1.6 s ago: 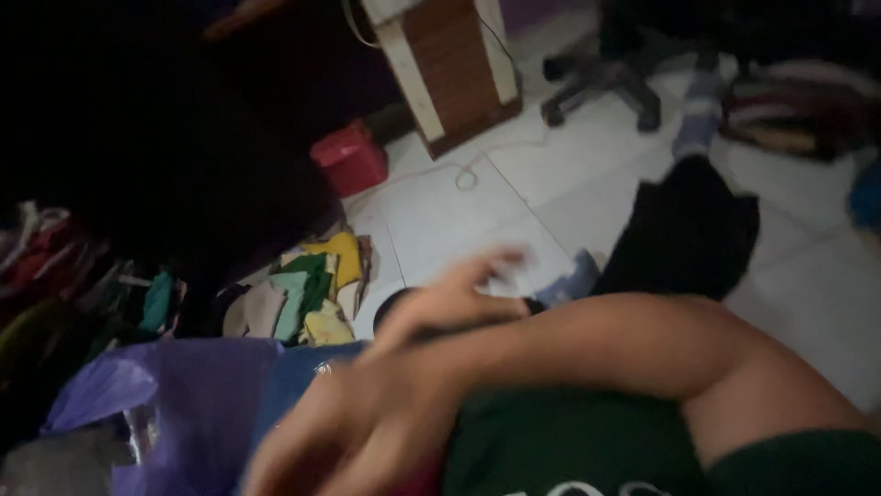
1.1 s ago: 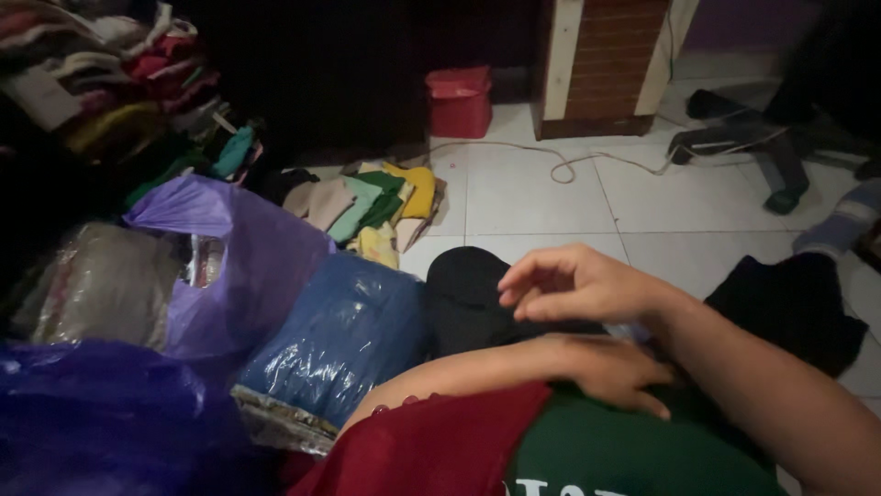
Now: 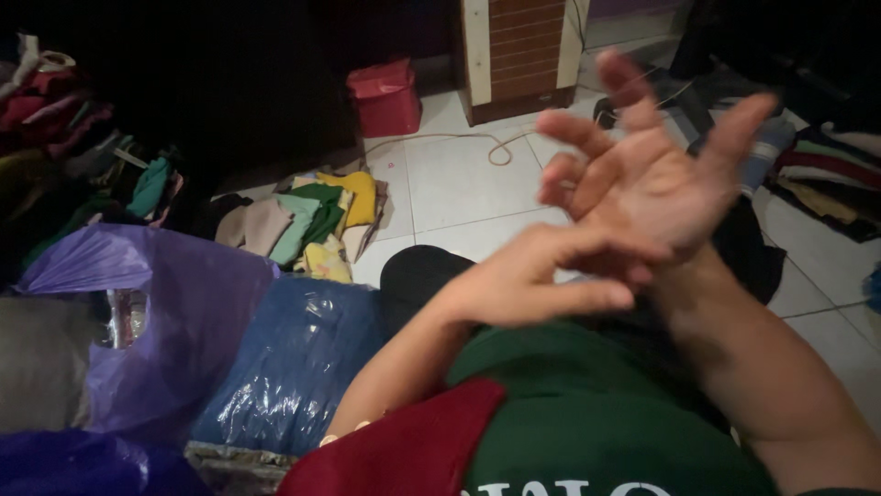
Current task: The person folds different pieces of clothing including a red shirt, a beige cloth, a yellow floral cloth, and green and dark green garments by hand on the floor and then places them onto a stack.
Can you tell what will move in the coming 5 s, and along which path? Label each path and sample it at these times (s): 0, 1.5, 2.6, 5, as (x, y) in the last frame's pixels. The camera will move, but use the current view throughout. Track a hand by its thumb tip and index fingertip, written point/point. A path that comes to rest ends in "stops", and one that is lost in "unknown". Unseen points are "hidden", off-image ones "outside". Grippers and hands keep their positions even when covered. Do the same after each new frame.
red button-up shirt: (406, 448) (496, 292) (525, 155) (639, 159)
left hand: (621, 307)/(649, 262) (405, 243)/(454, 220) (483, 239)/(437, 131) (499, 56)/(493, 57)
right hand: (773, 103)/(603, 80) (596, 173)/(571, 116) (545, 69)/(558, 28) (871, 47)/(868, 44)

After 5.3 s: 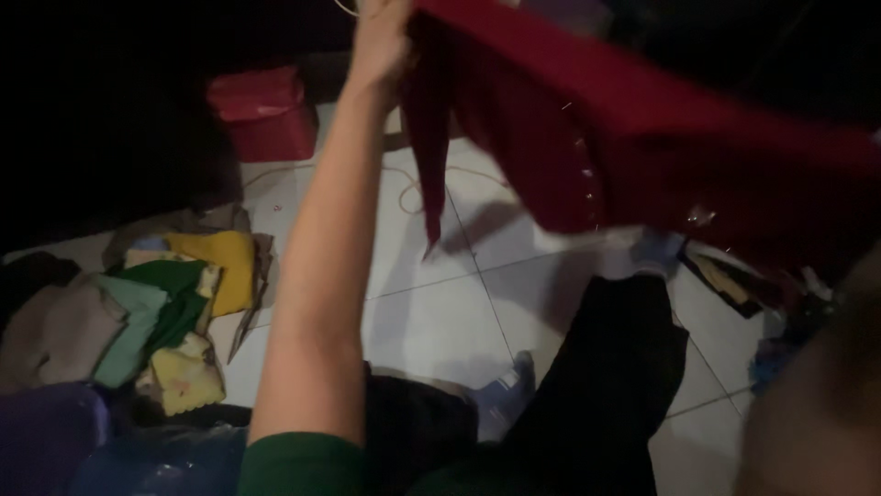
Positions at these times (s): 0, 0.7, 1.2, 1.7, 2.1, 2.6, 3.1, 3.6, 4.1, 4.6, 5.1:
red button-up shirt: (626, 145) (431, 267) (435, 269) (446, 270) (451, 294) (444, 275) (450, 276) (442, 292) (451, 285) (444, 299) (452, 294)
left hand: outside (352, 345)/(357, 354) (352, 344)/(361, 349) (319, 320)/(319, 328) (325, 334)/(330, 335) (353, 330)/(358, 341) (343, 326)/(349, 333) (341, 339)/(343, 347) (336, 336)/(323, 348) (322, 345)/(301, 335) (451, 324)/(435, 299)
right hand: (827, 206)/(843, 191) (527, 353)/(530, 338) (558, 335)/(575, 337) (599, 315)/(611, 301) (626, 321)/(628, 312) (522, 423)/(512, 397) (542, 235)/(553, 237) (564, 322)/(602, 316) (578, 335)/(604, 319) (584, 337)/(587, 317) (569, 318)/(573, 306)

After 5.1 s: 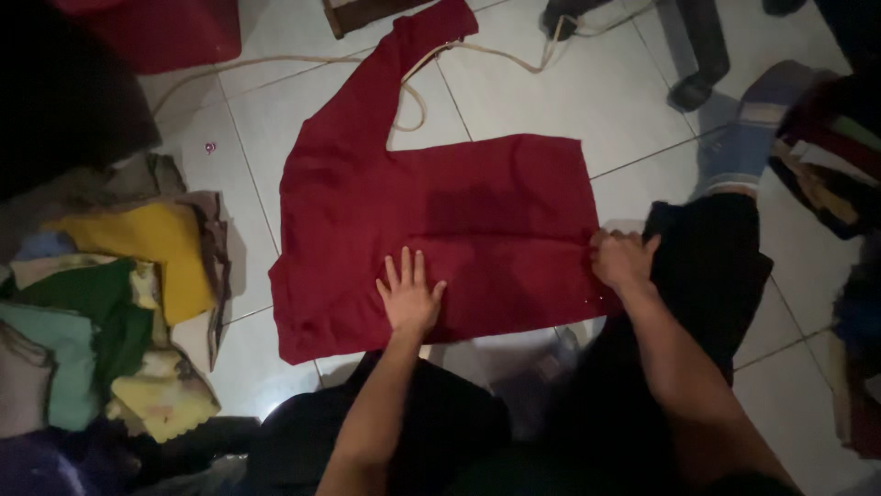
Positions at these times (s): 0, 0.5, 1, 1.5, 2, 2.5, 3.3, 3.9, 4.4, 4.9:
red button-up shirt: (440, 241) (432, 250) (433, 240) (433, 239) (441, 239) (427, 249) (448, 299) (442, 266) (447, 280) (464, 322)
left hand: (445, 284)/(420, 252) (335, 251)/(308, 232) (295, 174)/(285, 164) (274, 189)/(279, 193) (305, 189)/(300, 189) (253, 212)/(265, 208) (355, 316)/(341, 289) (361, 311)/(350, 281) (339, 335)/(346, 318) (330, 379)/(339, 365)
right hand: (589, 258)/(593, 240) (516, 212)/(534, 184) (538, 167)/(517, 120) (560, 181)/(558, 156) (504, 150)/(495, 123) (544, 174)/(542, 162) (396, 284)/(400, 261) (334, 226)/(348, 206) (441, 323)/(433, 275) (511, 381)/(478, 365)

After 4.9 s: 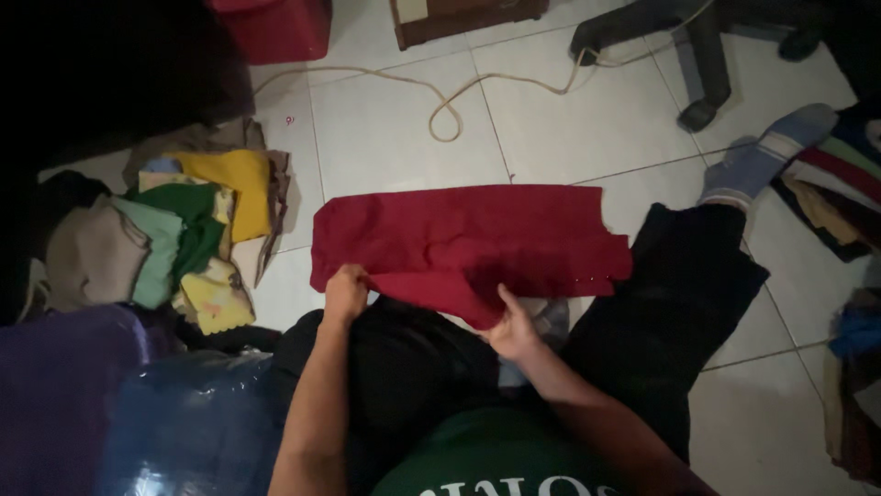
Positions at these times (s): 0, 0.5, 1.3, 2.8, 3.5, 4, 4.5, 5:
red button-up shirt: (468, 248) (464, 244) (449, 235) (449, 240) (448, 233) (457, 243) (473, 244) (475, 247)
left hand: (358, 283)/(366, 276) (366, 246)/(357, 228) (348, 229)/(335, 218) (378, 265)/(353, 252) (349, 282)/(358, 262) (355, 285)/(341, 277) (364, 254)/(354, 235) (374, 255)/(362, 247)
right hand: (498, 290)/(475, 286) (537, 275)/(542, 267) (563, 219)/(587, 206) (547, 254)/(550, 233) (567, 230)/(554, 208) (568, 240)/(596, 243) (594, 225)/(613, 192) (550, 234)/(557, 195)

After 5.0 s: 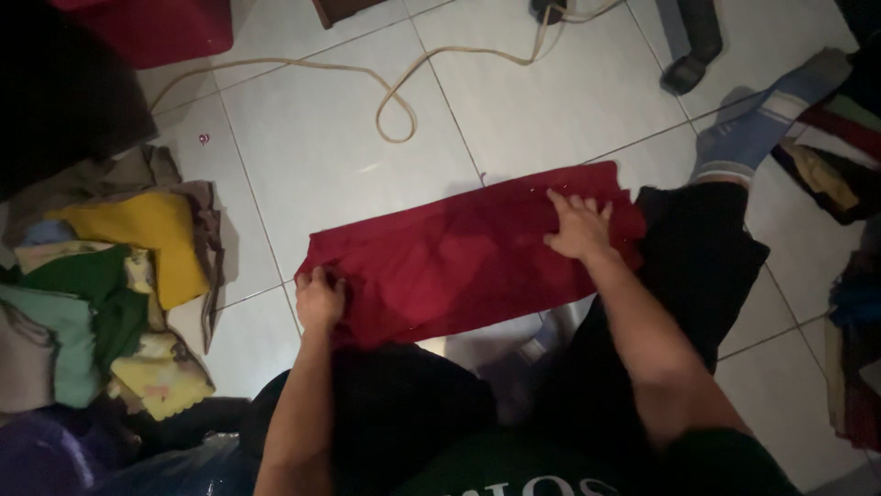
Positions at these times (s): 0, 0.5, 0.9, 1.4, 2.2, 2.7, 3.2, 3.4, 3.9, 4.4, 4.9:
red button-up shirt: (461, 262) (456, 256) (460, 268) (457, 237) (461, 213) (452, 230) (452, 237) (453, 230) (469, 228) (465, 216) (463, 220)
left hand: (344, 280)/(327, 271) (346, 269)/(329, 263) (331, 255)/(329, 255) (307, 218)/(290, 217) (338, 175)/(334, 181) (359, 242)/(356, 249) (336, 247)/(325, 230) (328, 248)/(314, 225) (434, 222)/(431, 192) (425, 208)/(422, 201) (371, 237)/(340, 213)
right hand: (547, 241)/(553, 192) (550, 229)/(557, 212) (556, 192)/(558, 181) (558, 136)/(566, 121) (561, 102)/(571, 84) (578, 175)/(604, 145) (536, 139)/(544, 121) (572, 138)/(589, 116) (529, 192)/(528, 174) (545, 191)/(543, 191) (553, 185)/(610, 149)

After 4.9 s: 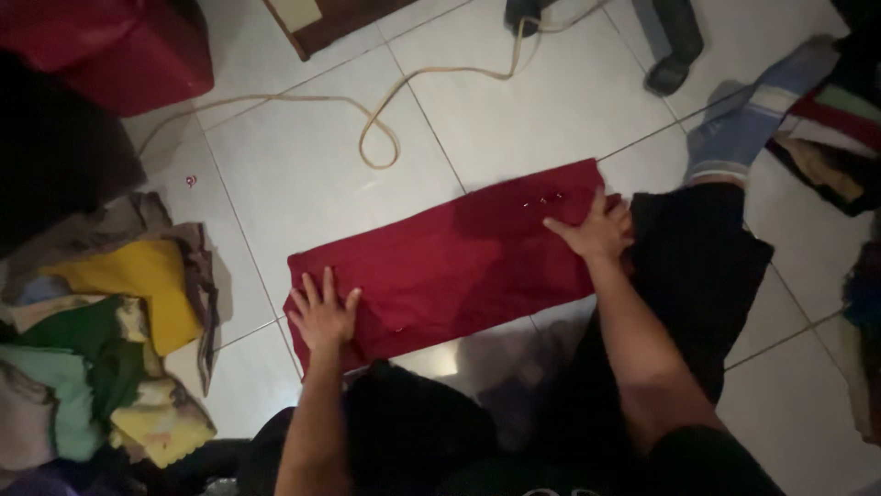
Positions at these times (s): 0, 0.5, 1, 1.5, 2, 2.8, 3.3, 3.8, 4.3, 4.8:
red button-up shirt: (454, 269) (439, 300) (389, 323) (431, 311) (450, 308) (466, 308) (459, 317) (454, 319) (447, 311) (456, 297)
left hand: (361, 292)/(329, 269) (409, 323)/(376, 289) (298, 338)/(320, 336) (393, 376)/(394, 372) (391, 318)/(372, 312) (416, 326)/(400, 329) (397, 338)/(407, 331) (374, 354)/(353, 333) (459, 281)/(447, 246) (439, 337)/(375, 312)
right hand: (545, 227)/(601, 186) (562, 253)/(563, 231) (345, 400)/(348, 332) (518, 295)/(532, 273) (491, 327)/(499, 312) (505, 338)/(506, 323) (499, 349)/(483, 336) (523, 379)/(527, 351) (463, 281)/(473, 247) (475, 334)/(491, 302)

